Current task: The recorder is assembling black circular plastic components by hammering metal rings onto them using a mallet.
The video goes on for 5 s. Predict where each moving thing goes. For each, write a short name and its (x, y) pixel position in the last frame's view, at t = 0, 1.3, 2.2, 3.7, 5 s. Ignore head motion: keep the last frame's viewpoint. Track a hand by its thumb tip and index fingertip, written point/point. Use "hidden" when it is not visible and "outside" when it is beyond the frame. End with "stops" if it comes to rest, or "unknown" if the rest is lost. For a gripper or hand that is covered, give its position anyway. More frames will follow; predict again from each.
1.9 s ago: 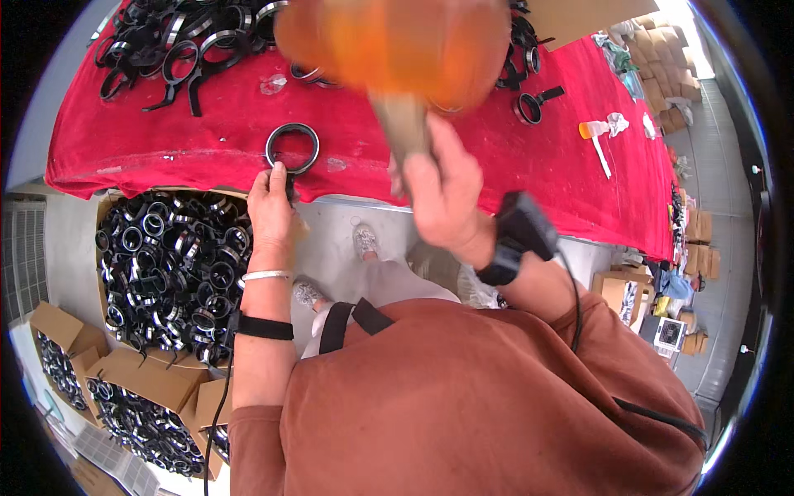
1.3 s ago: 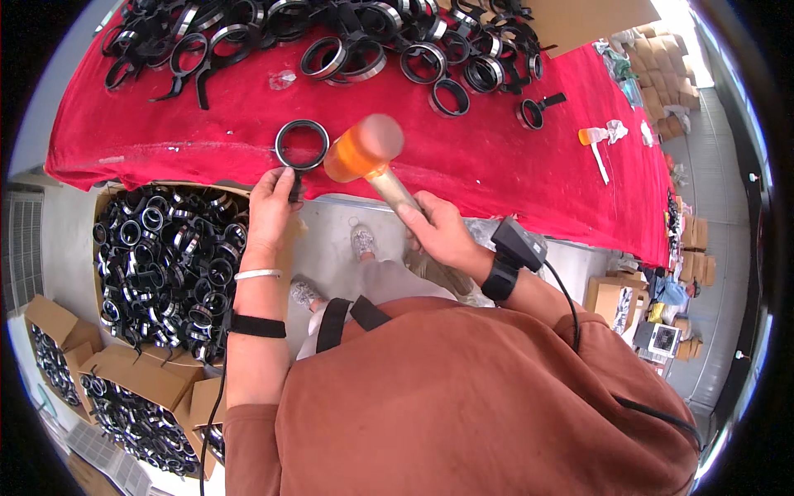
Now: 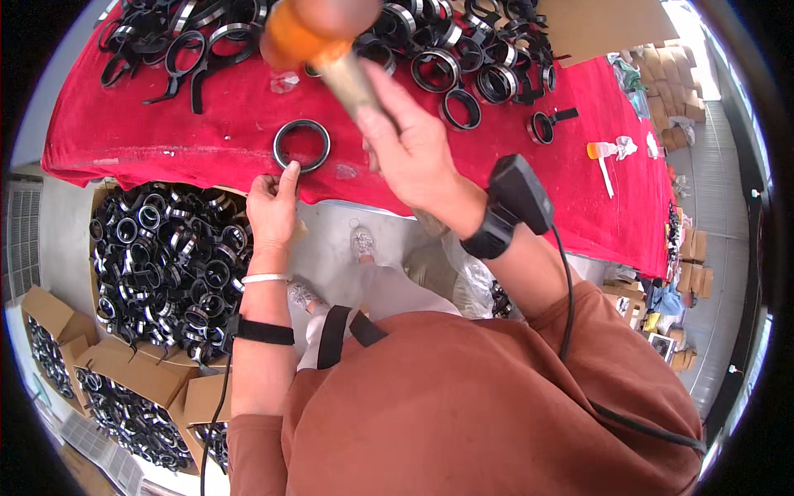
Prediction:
orange mallet with wooden handle: (337, 64) (316, 108) (368, 179) (381, 169) (285, 83)
black plastic holder with metal ring: (230, 47) (230, 47) (230, 47) (305, 158) (311, 160)
left hand: (293, 167)/(288, 187) (283, 189)/(293, 195) (290, 191)/(298, 196) (299, 201)/(276, 192) (294, 173)/(300, 183)
right hand: (359, 122)/(361, 84) (349, 169)/(346, 116) (384, 219)/(379, 183) (391, 223)/(395, 203) (325, 135)/(328, 84)

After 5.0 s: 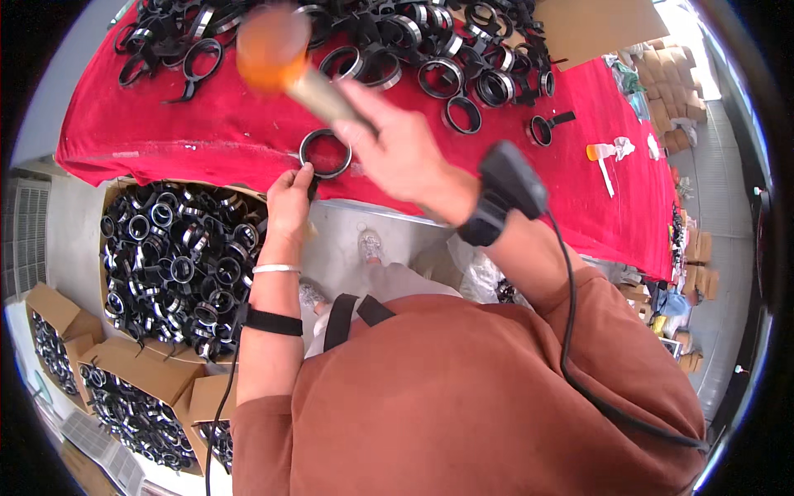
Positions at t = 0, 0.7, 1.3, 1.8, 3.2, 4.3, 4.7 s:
orange mallet with wooden handle: (304, 82) (394, 153) (382, 177) (355, 112) (391, 106) (417, 166) (422, 165)
black plastic holder with metal ring: (324, 156) (323, 143) (323, 145) (323, 148) (314, 143) hidden hidden
black plastic holder with metal ring: (201, 62) (201, 62) (201, 62) (201, 62) (201, 62) (196, 67) (328, 146)
left hand: (307, 169)/(313, 179) (311, 155)/(315, 171) (319, 161)/(320, 181) (308, 162)/(313, 179) (306, 159)/(293, 173) (197, 99)/(179, 92) (299, 167)/(307, 185)
right hand: (341, 128)/(343, 84) (409, 198)/(409, 171) (399, 215)/(405, 211) (375, 135)/(377, 100) (402, 150)/(398, 121) (425, 196)/(425, 172) (420, 205)/(427, 187)

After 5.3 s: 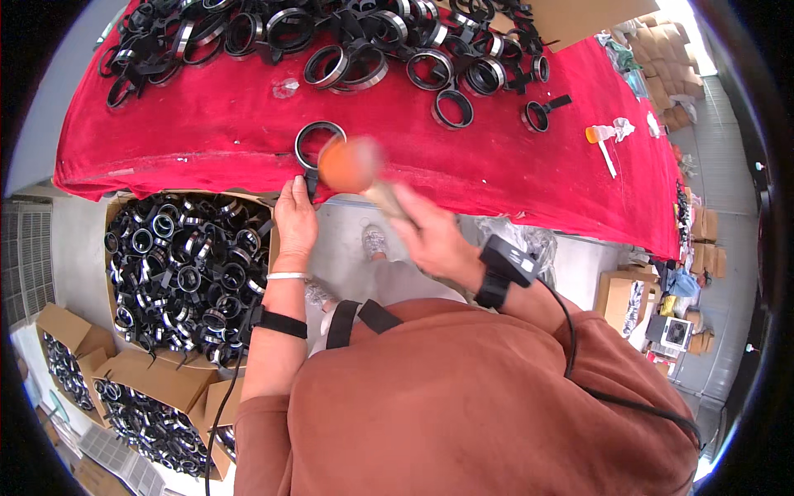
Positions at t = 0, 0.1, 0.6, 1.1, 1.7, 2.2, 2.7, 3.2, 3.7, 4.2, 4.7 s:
orange mallet with wooden handle: (370, 186) (365, 191) (318, 131) (360, 127) (386, 163) (404, 158) (300, 141) (325, 99) (384, 107) (382, 170) (305, 144)
left hand: (299, 176)/(312, 186) (298, 176)/(312, 184) (306, 168)/(312, 183) (309, 168)/(311, 179) (308, 167)/(302, 180) (314, 170)/(321, 185) (313, 172)/(319, 190) (309, 168)/(315, 190) (306, 171)/(316, 184) (313, 185)/(319, 191) (307, 180)/(315, 191)
right hand: (395, 223)/(396, 180) (394, 228)/(395, 186) (344, 163)/(341, 120) (383, 164)/(386, 121) (410, 207)/(412, 170) (427, 208)/(423, 184) (351, 173)/(338, 132) (357, 137)/(355, 108) (411, 173)/(413, 130) (409, 218)/(410, 177) (348, 171)/(337, 135)

